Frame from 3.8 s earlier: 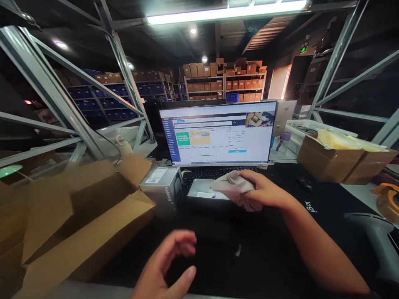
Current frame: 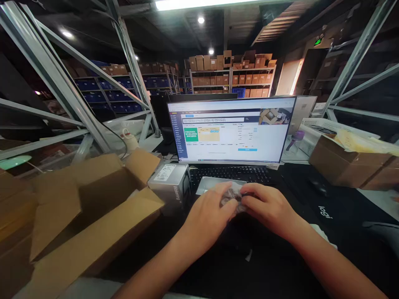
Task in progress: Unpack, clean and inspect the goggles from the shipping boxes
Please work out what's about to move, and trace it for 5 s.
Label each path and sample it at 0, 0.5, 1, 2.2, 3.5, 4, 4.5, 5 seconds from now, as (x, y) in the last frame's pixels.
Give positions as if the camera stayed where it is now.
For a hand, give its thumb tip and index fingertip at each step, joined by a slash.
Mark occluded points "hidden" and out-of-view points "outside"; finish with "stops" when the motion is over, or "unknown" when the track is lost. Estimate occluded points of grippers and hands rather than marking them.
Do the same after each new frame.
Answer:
gray drawstring pouch: (233, 198) (230, 199) (234, 203) (238, 208) (233, 179) (225, 181) (215, 187) (224, 183)
clear goggles with tag: hidden hidden hidden hidden hidden (268, 185) (286, 186) (275, 220)
left hand: (229, 208)/(235, 203) (215, 208)/(215, 207) (236, 226)/(233, 202) (239, 224)/(230, 185) (208, 173)/(215, 173) (192, 173)/(196, 173) (203, 174)/(208, 177) (215, 165)/(216, 170)
right hand: (246, 202)/(244, 206) (251, 207)/(250, 201) (245, 201)/(239, 194) unknown

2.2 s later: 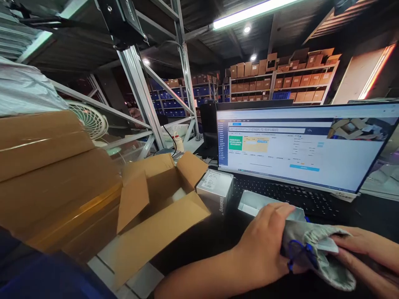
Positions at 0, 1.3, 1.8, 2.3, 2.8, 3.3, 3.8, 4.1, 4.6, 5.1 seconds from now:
gray drawstring pouch: (315, 252) (299, 206) (283, 203) (269, 209) (285, 208) (297, 221) (257, 235) (247, 247) (220, 263) (220, 262)
clear goggles with tag: hidden hidden (358, 227) (387, 236) (352, 276) (365, 287) stops
left hand: (314, 275)/(301, 216) (272, 194)/(274, 193) (249, 188)/(250, 188) (263, 193)/(265, 195) (286, 187)/(283, 192) (294, 195)/(290, 193) (265, 240)/(251, 217) (247, 242)/(238, 227) (215, 252)/(214, 232) (219, 281)/(230, 243)

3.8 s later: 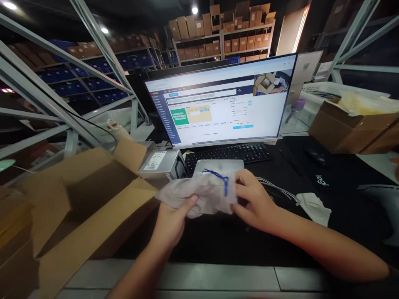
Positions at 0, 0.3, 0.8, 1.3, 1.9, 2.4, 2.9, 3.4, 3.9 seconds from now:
gray drawstring pouch: (199, 194) (195, 207) (184, 228) (182, 227) (179, 227) (169, 212) (165, 212) stops
small clear plastic packet: hidden hidden hidden hidden hidden hidden (217, 179) (204, 196) hidden
left hand: (199, 196)/(191, 182) (191, 204)/(186, 195) (174, 223)/(171, 207) (182, 241)/(186, 209) (166, 232)/(176, 220) (180, 232)/(185, 213) (204, 214)/(213, 210) (200, 217)/(210, 211) (197, 226)/(210, 215)
right hand: (229, 200)/(223, 199) (227, 222)/(220, 221) (229, 237)/(219, 218) (233, 239)/(218, 218) (233, 172)/(230, 170) (203, 188)/(215, 188) (218, 184)/(219, 181) (202, 186)/(202, 186) (229, 207)/(223, 207)

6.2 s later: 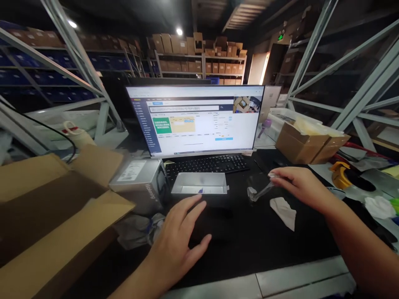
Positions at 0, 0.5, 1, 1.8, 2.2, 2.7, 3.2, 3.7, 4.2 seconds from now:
clear goggles with tag: (262, 189) (216, 194) (221, 195) (204, 189) (203, 192) (207, 184) (216, 190) (205, 184) (215, 178)
white cleaning cloth: (284, 212) (284, 212) (284, 212) (284, 212) (282, 213) (280, 215) (262, 175) (217, 178) (222, 173)
left hand: (202, 229)/(204, 203) (210, 195)/(213, 181) (209, 198)/(212, 190) (201, 189)/(202, 184) (202, 192)/(201, 187) (198, 191)/(201, 184) (206, 194)/(209, 182) (199, 193)/(206, 179) (207, 193)/(213, 180)
right hand: (272, 179)/(269, 179) (234, 181)/(235, 183) (233, 191)/(232, 191) (221, 189)/(205, 181) (219, 187)/(208, 172) (270, 208)/(269, 199) (275, 179)/(277, 169) (214, 208)/(197, 194) (218, 202)/(199, 191)

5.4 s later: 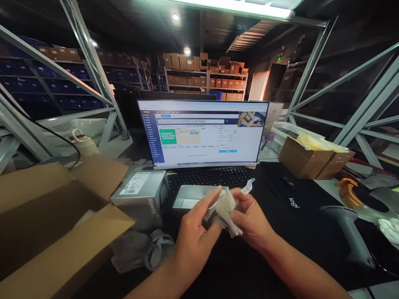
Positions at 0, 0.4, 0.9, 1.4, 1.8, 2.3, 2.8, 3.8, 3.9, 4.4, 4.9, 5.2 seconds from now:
clear goggles with tag: (228, 208) (231, 207) (229, 211) (228, 209) (224, 214) (219, 202) (217, 201) (221, 210) (218, 208) (219, 220) (219, 223) (226, 199)
white cleaning cloth: (226, 211) (230, 214) (238, 214) (241, 218) (237, 226) (260, 201) (243, 192) (242, 204) (261, 185) (239, 219) (229, 218) (241, 200)
left hand: (221, 216)/(221, 190) (221, 214)/(221, 189) (219, 216)/(220, 191) (217, 213)/(219, 190) (216, 213)/(217, 189) (211, 207)/(212, 185) (207, 206)/(207, 184) (201, 214)/(214, 192) (195, 215)/(214, 194) (203, 214)/(210, 199) (208, 218)/(217, 195) (216, 226)/(216, 199)
right hand: (229, 217)/(223, 199) (230, 219)/(232, 213) (240, 208)/(239, 203) (237, 208)/(233, 204) (234, 213)/(232, 211) (257, 184)/(254, 181) (248, 187)/(255, 190) (246, 192)/(263, 203) (259, 185)/(276, 196) (243, 231)/(240, 231) (225, 225)/(250, 235) (234, 206)/(255, 214)

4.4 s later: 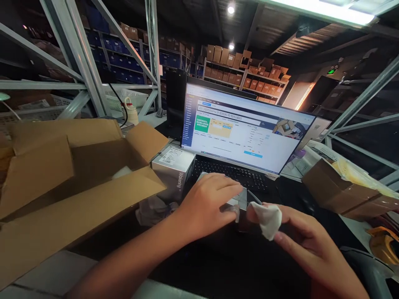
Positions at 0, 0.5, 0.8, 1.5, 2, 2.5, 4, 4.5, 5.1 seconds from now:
clear goggles with tag: (247, 212) (246, 215) (257, 196) (258, 204) (259, 192) (250, 194) (269, 202) (262, 201) (264, 207)
white cleaning cloth: (267, 218) (256, 214) (274, 202) (275, 227) (278, 207) (260, 214) (282, 215) (275, 218) (267, 222)
left hand: (232, 201)/(244, 191) (235, 207)/(252, 189) (240, 217)/(247, 193) (240, 208)/(253, 208) (237, 201)/(248, 198) (234, 204)/(241, 203) (241, 212)/(247, 217) (245, 212)/(249, 215) (250, 220)/(252, 213)
right hand: (270, 231)/(266, 230) (252, 219)/(276, 238) (267, 205)/(284, 221) (273, 213)/(287, 220) (293, 199)/(283, 198) (258, 237)/(256, 200) (286, 209)/(273, 205) unknown

